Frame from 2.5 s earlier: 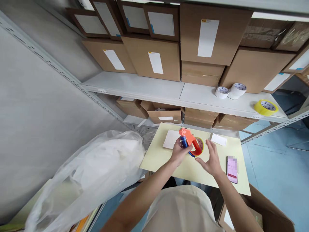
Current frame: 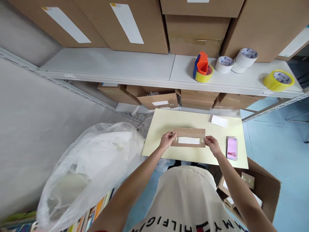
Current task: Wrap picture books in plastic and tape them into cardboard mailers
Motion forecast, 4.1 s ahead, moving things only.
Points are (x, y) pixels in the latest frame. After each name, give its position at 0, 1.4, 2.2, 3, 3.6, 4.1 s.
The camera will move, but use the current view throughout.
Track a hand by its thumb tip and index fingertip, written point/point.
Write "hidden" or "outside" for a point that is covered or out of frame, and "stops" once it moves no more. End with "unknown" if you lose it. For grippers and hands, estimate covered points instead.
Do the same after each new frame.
white label sheet: (219, 121) (217, 122) (215, 122) (210, 121) (212, 120) (211, 119)
left hand: (177, 134)/(175, 134) (210, 124)/(207, 122) (209, 121)/(209, 121) (215, 122)/(214, 127) (217, 121)/(216, 125) (219, 120)/(216, 125)
right hand: (204, 138)/(205, 139) (218, 128)/(216, 124) (217, 128)/(218, 121) (216, 124)/(215, 126) (219, 121)/(218, 125) (218, 122)/(217, 125)

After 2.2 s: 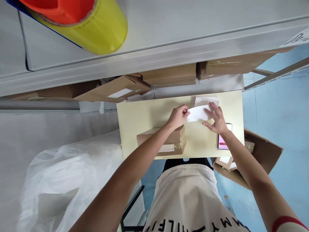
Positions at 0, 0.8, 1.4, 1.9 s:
white label sheet: (199, 113) (188, 117) (190, 118) (189, 114)
left hand: (189, 112)/(189, 113) (197, 117)/(195, 124) (199, 115)/(199, 121) (202, 114)/(198, 121)
right hand: (203, 121)/(204, 109) (198, 119)/(198, 120) (200, 119)/(201, 120) (200, 117)/(201, 119)

